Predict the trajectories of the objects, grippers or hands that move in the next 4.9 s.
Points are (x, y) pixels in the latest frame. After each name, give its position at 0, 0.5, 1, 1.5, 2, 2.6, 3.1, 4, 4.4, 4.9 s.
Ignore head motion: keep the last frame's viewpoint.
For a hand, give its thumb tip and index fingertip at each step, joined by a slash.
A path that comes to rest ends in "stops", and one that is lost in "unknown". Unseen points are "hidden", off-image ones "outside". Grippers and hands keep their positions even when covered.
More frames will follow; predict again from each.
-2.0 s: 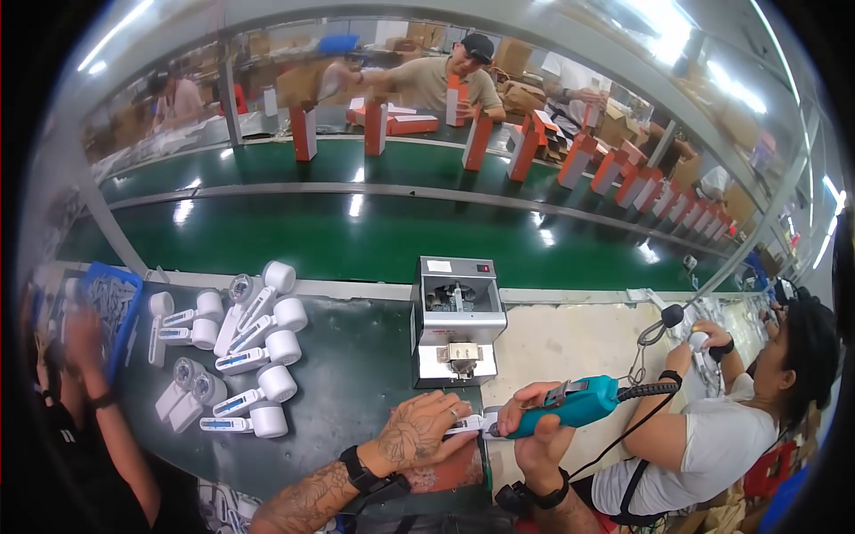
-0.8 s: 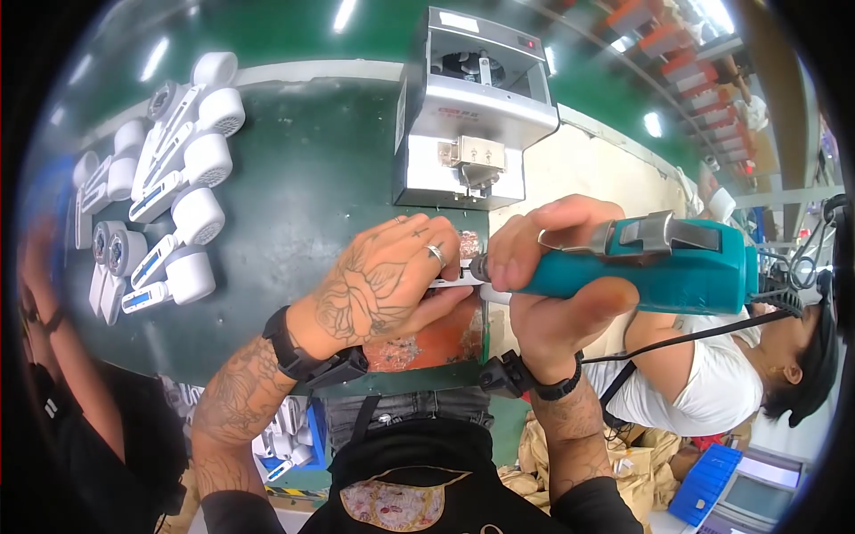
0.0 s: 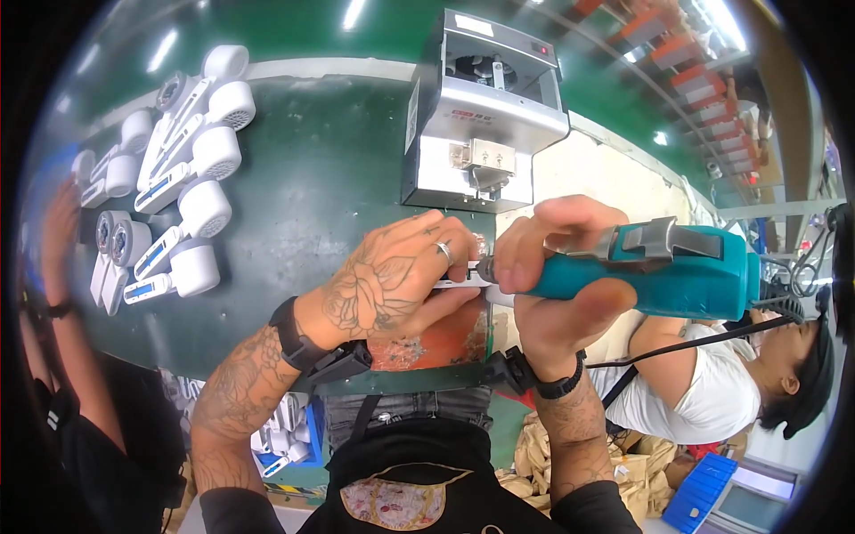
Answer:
teal electric screwdriver: (631, 271) (639, 276) (675, 185) (610, 133) (636, 218) (612, 206) (606, 141) (628, 269) (641, 248) (678, 224)
white handheld fan: (474, 283) (474, 276) (492, 275) (481, 269) (480, 268) (478, 267) (479, 273) (478, 267) (487, 283) (137, 220)
left hand: (461, 291)/(459, 265) (466, 297)/(468, 264) (477, 285)/(474, 254) (468, 294)/(473, 251) unknown
right hand: (642, 308)/(546, 198) (632, 312)/(543, 187) (688, 191)/(599, 137) (577, 127)/(529, 123) (612, 232)/(549, 185) (580, 211)/(537, 199) (569, 117)/(530, 124) (586, 285)/(545, 246) (634, 254)/(581, 227) (693, 208)/(668, 189)

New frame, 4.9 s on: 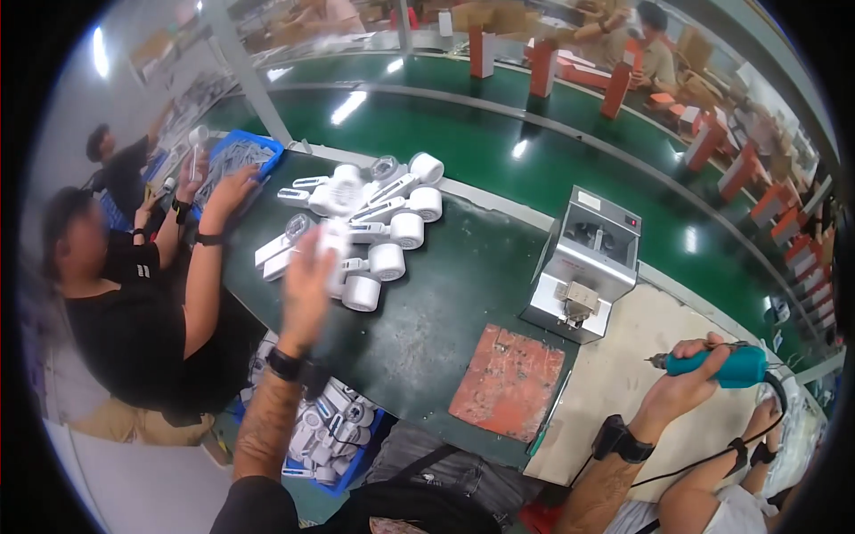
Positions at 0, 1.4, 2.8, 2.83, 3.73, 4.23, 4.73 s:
teal electric screwdriver: (715, 364) (648, 364) (660, 457) (663, 456) (642, 285) (652, 338) (644, 331)
white handheld fan: (334, 240) (259, 220) stops
white handheld fan: hidden (705, 359) (640, 386) (631, 390) (556, 370) stops
left hand: (328, 250)/(323, 229) (532, 316)/(529, 266) (624, 390)/(627, 373) (613, 392)/(617, 375) (542, 386)/(557, 358) stops
right hand: (727, 349)/(712, 336) (622, 361)/(624, 339) (644, 459)/(640, 430) (649, 457)/(642, 426) (617, 277)/(604, 279) (625, 334)/(612, 317) (616, 326)/(603, 329)

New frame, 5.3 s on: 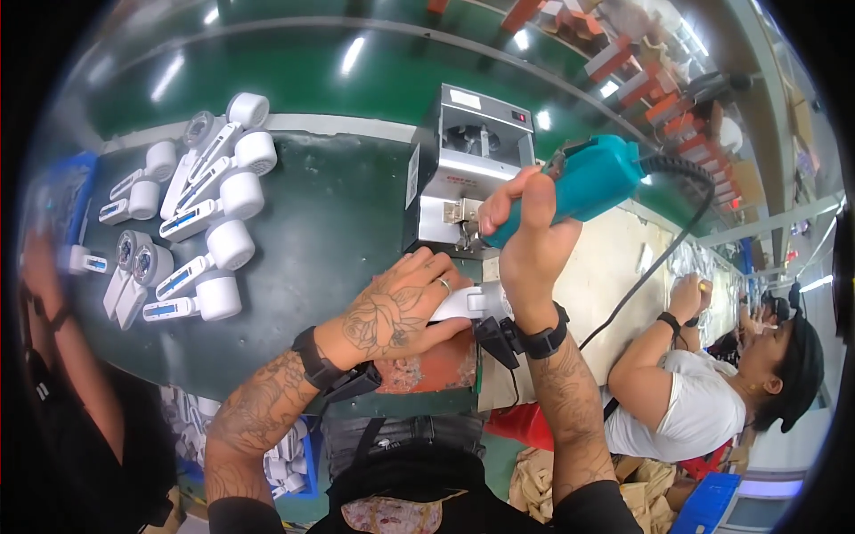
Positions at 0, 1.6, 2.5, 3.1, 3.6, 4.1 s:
teal electric screwdriver: (568, 191) (648, 296) (614, 293) stops
white handheld fan: (473, 303) (216, 216) (79, 282) stops
left hand: (461, 323)/(462, 287) (212, 244)/(194, 219) unknown
right hand: (545, 174)/(516, 189) (665, 288)/(636, 260) (605, 286)/(592, 262) stops

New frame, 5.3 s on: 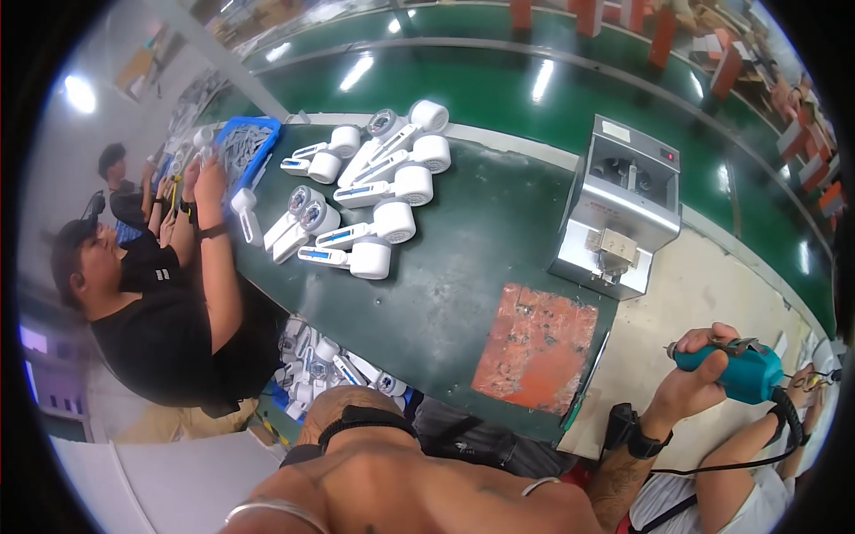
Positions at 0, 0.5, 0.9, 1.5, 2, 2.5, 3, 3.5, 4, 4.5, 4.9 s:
teal electric screwdriver: (732, 368) (731, 366) (720, 368) (711, 369) stops
left hand: outside outside (511, 160)/(522, 172) (549, 221)/(541, 242) stops
right hand: (721, 359)/(719, 326) (720, 361)/(718, 327) (700, 363)/(700, 329) (689, 367)/(692, 331) (691, 366)/(691, 331) (680, 356)/(686, 327) (678, 355)/(683, 329) (675, 353)/(683, 328) (674, 351)/(683, 328) (672, 348)/(683, 328) (682, 357)/(683, 321)

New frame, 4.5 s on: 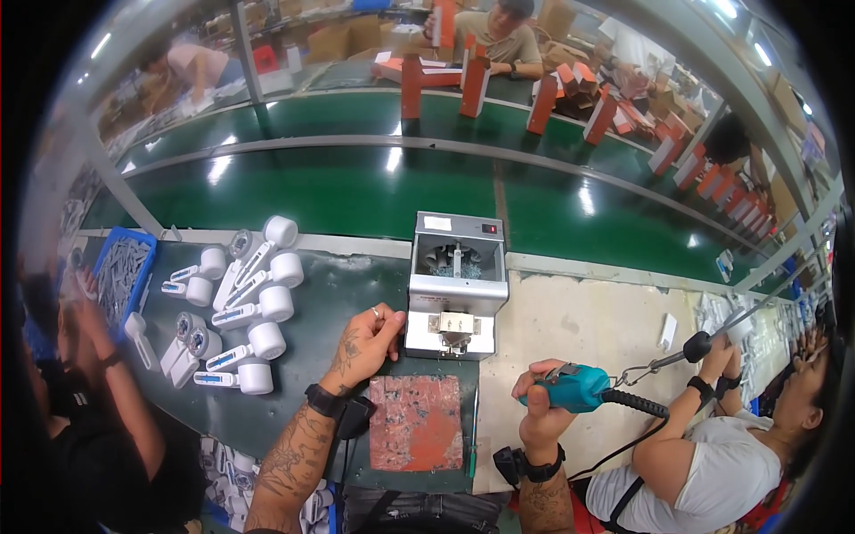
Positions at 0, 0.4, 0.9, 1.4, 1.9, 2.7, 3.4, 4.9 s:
teal electric screwdriver: (569, 388) (571, 390) (562, 396) (552, 406) (566, 473) (576, 396) (523, 333) (511, 307)
white handheld fan: hidden hidden (597, 346) (597, 346) (592, 352) (472, 408) (459, 406) (456, 405)
left hand: (401, 316)/(397, 332) (401, 315)/(398, 333) (401, 316)/(397, 332) (428, 312)/(420, 323) (601, 370)/(579, 347) (459, 418)/(458, 398) (449, 425)/(451, 384) (447, 422)/(449, 390)
right hand: (532, 388)/(541, 366) (540, 394)/(539, 361) (539, 409)/(521, 366) (511, 412)/(524, 380) (526, 479)/(538, 452) (580, 415)/(534, 370) (488, 331)/(477, 319) (470, 302)/(466, 302)

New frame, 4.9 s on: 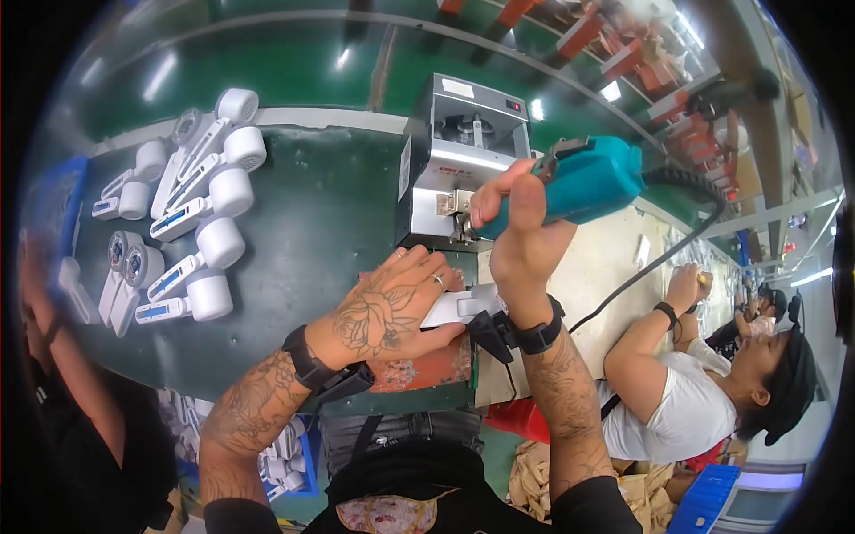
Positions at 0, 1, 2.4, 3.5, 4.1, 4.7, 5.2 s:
teal electric screwdriver: (568, 187) (589, 308) (604, 269) (586, 282) stops
white handheld fan: (468, 304) (465, 303) (87, 247) stops
left hand: (452, 326)/(452, 286) (449, 316)/(465, 288) (290, 188)/(298, 178) (390, 204)/(385, 217) stops
right hand: (527, 173)/(502, 177) (557, 315)/(524, 291) (591, 271)/(575, 241) (551, 282)/(552, 251) (543, 283)/(549, 251) (556, 283)/(544, 250) (542, 282)/(546, 250)

